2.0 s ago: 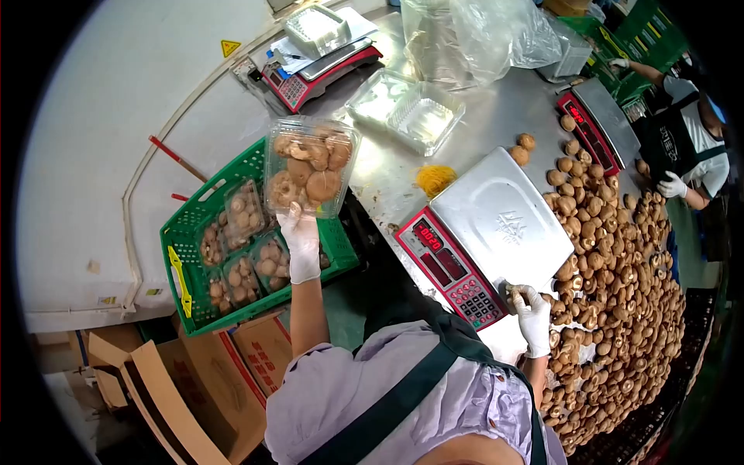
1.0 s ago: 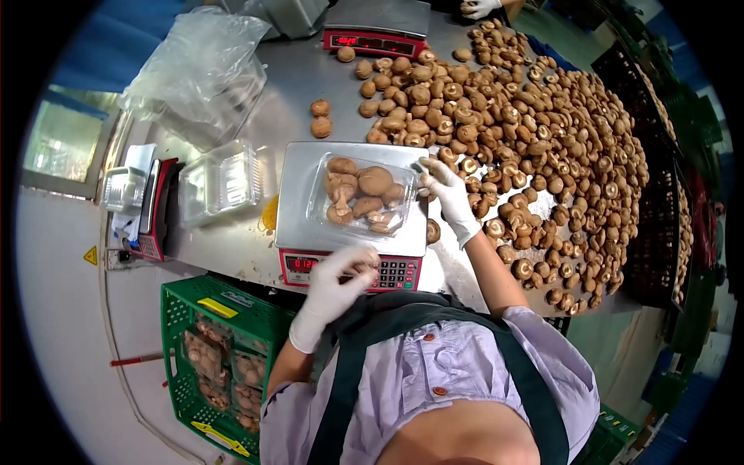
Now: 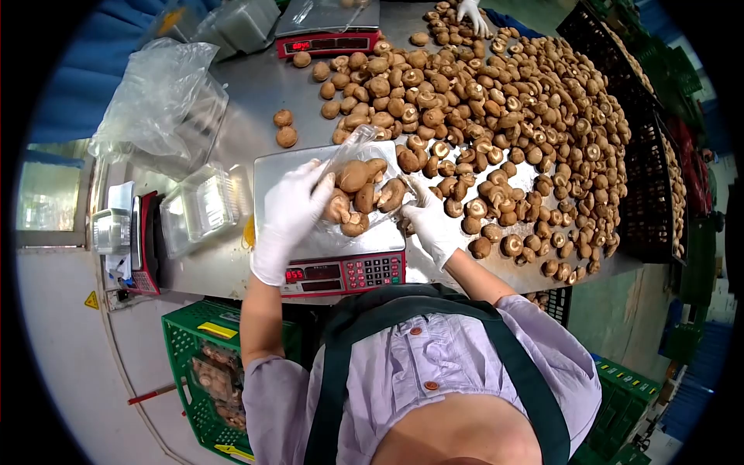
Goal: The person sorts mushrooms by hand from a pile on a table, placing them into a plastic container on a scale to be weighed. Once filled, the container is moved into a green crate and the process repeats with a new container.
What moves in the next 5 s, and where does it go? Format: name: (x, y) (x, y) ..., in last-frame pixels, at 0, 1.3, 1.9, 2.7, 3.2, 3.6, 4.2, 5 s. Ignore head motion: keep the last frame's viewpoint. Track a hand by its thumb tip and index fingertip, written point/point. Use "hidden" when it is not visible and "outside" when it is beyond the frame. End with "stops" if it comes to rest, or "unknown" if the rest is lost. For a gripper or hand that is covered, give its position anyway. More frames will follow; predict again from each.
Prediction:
clear clamshell box filled with mushrooms: (363, 195) (357, 189) (358, 193) (351, 207) stops
brown mushroom with pale stem: hidden hidden hidden (374, 115) (368, 109) (369, 153) (399, 164) (403, 163)
left hand: (337, 183)/(329, 161) (370, 212)/(361, 178) (366, 220)/(364, 187) (362, 231)/(357, 199) (348, 222)/(339, 195) (292, 223)/(281, 203) (238, 226)/(228, 215) (309, 247)/(289, 221)
right hand: (402, 212)/(401, 180) (486, 250)/(483, 234) (500, 213)/(498, 206) (375, 124)/(376, 113) (381, 98)/(366, 101) (376, 164)/(366, 139) (416, 165)/(410, 150) (415, 171)/(410, 158)

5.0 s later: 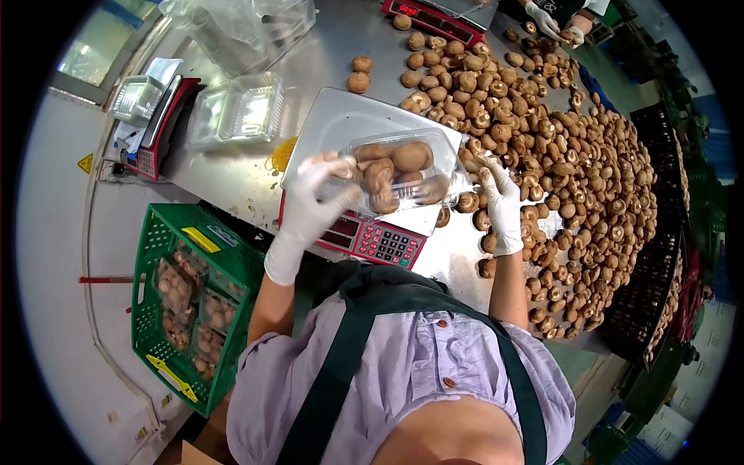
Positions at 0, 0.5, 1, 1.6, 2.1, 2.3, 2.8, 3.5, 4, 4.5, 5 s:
clear clamshell box filled with mushrooms: (396, 172) (399, 170) (404, 167) (404, 165) (308, 193) (226, 207) (179, 260) (185, 263) hidden hidden hidden
clear plastic clamshell box: (237, 112) (237, 112) (237, 112) (237, 112) (237, 112) (237, 112) (237, 112) (237, 112) (239, 115) (244, 114) (319, 140)
left hand: (354, 191)/(346, 158) (355, 206)/(356, 203) (238, 194)/(245, 185) (369, 241)/(376, 239) (280, 224)/(300, 219) (207, 241)/(219, 229) (163, 274)/(170, 273) (174, 250)/(172, 254) (241, 118)/(240, 107) (261, 120)/(250, 113) (341, 170)/(339, 155)
right hand: (481, 170)/(479, 157) (454, 199)/(452, 185) (485, 167)/(479, 163) (451, 132)/(446, 127) (382, 206)/(374, 201) (386, 207)/(376, 202) (420, 200)/(412, 199) (436, 196)/(427, 195) (446, 195)/(439, 189) (471, 213)/(464, 210) (471, 217)/(467, 212)

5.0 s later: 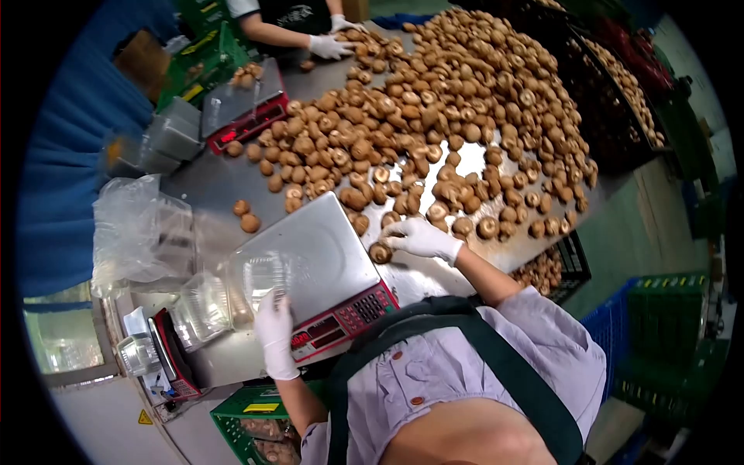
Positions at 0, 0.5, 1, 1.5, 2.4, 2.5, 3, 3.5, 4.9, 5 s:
round brown mushroom: (380, 252) (380, 252) (380, 252) (380, 252) (380, 252) (380, 252) (376, 249) (410, 230) stops
left hand: (284, 298)/(274, 290) (288, 281)/(281, 269) (397, 266)/(401, 247) (396, 226)/(388, 202) (414, 247)/(408, 246) (413, 251)/(402, 249) (391, 258)/(383, 238) (401, 234)/(395, 220) (409, 229)/(401, 216) (412, 226)/(403, 211)
right hand: (387, 242)/(385, 238) (408, 271)/(403, 271) (433, 259)/(430, 258) (454, 237)/(447, 236) (364, 227)/(354, 216) (367, 230)/(357, 214) (432, 208)/(429, 192) (456, 195)/(455, 184) (472, 208)/(470, 201) (463, 203)/(462, 194)

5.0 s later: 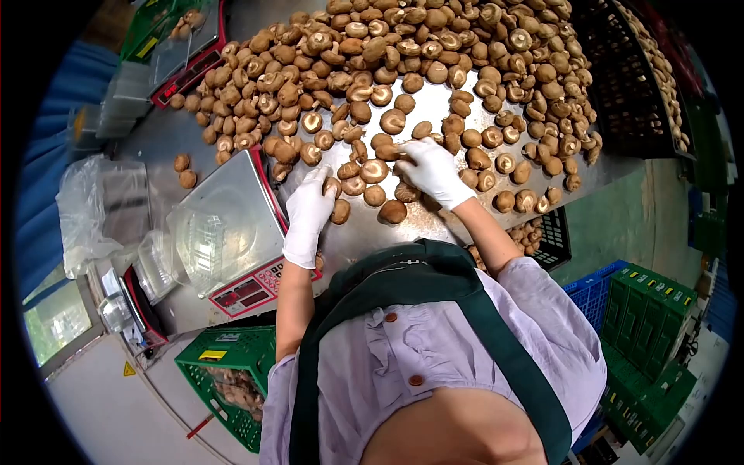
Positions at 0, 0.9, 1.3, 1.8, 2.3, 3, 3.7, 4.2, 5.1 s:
round brown mushroom: (331, 187) (355, 201) (354, 215) (350, 218) (353, 221) hidden hidden hidden hidden
brown shiitake mushroom: hidden hidden hidden hidden hidden hidden (280, 189) (197, 244) (207, 268)
tan mushroom: (409, 151) (372, 172) (351, 172) (345, 170) (348, 174) (331, 163) (348, 189) (348, 189) hidden
tan mushroom: (393, 121) (393, 121) (392, 120) (391, 140) (387, 155) hidden hidden hidden hidden
large bunch of brown mushrooms: hidden hidden hidden hidden hidden hidden hidden (397, 175) (407, 190)
left hand: (334, 187)/(328, 168) (373, 188)/(351, 152) (333, 171)/(362, 164) (326, 175)/(357, 167) (335, 178)/(363, 172) (346, 169)/(319, 144) (292, 194)/(282, 173) (200, 236)/(191, 230) (359, 198)/(343, 173)
right hand: (399, 163)/(400, 152) (389, 162)/(376, 176) (400, 126)/(385, 109) (409, 130)/(394, 142) (404, 145)/(381, 156) (394, 93)/(402, 74) (436, 161)/(435, 153) (404, 137)/(404, 132) (407, 176)/(410, 163)

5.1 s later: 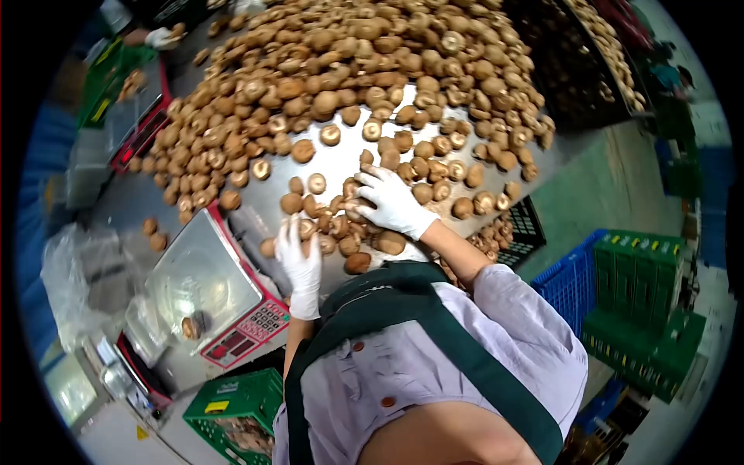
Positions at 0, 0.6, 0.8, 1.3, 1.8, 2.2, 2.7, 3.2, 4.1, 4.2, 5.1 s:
dark brown mushroom: (357, 263) (357, 263) (357, 263) (357, 263) (357, 263) (368, 261) (371, 257) hidden hidden hidden hidden
large bunch of brown mushrooms: (360, 221) (384, 212) (384, 212) (384, 212) (384, 212) (383, 202) (378, 211) (438, 230) hidden hidden hidden
left hand: (318, 237)/(297, 216) (309, 241)/(278, 231) (323, 226)/(297, 212) (343, 243)/(323, 215) (340, 261)/(299, 230) (361, 268)/(318, 218) (369, 266)/(330, 214) (402, 259)/(399, 200) (305, 162)/(282, 147) (287, 166)/(260, 156) (311, 171)/(284, 154)
right hand: (359, 207)/(359, 193) (455, 148)/(467, 135) (420, 156)/(439, 135) (443, 147)/(442, 142) (420, 105)/(434, 92) (410, 114)/(409, 112) (361, 158)/(362, 150) (430, 184)/(425, 184) (456, 126)/(463, 113) (439, 123)/(451, 108) (404, 137)/(406, 122)

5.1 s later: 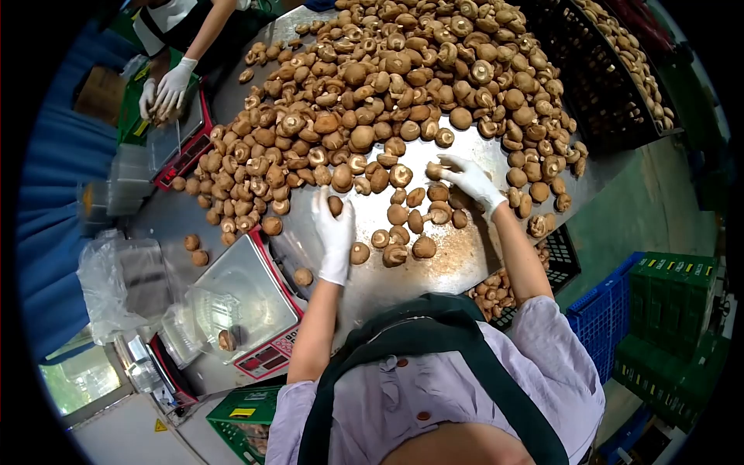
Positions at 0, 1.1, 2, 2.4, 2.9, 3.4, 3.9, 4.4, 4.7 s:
small bunch of brown mushrooms: (401, 221) (396, 226) (516, 272) hidden hidden hidden hidden hidden hidden
left hand: (349, 204)/(323, 187) (372, 209)/(342, 189) (470, 258)/(463, 226) (478, 269)/(483, 251) (432, 298)/(440, 260) (485, 303)/(501, 283) (405, 237)/(409, 224) stops
right hand: (437, 172)/(440, 156) (356, 182)/(364, 154) (468, 235)/(461, 218) (563, 244)/(559, 235) (544, 211)/(551, 206) (543, 233)/(542, 226) (493, 209)/(503, 191) (471, 152)/(487, 140) (464, 147)/(476, 135)

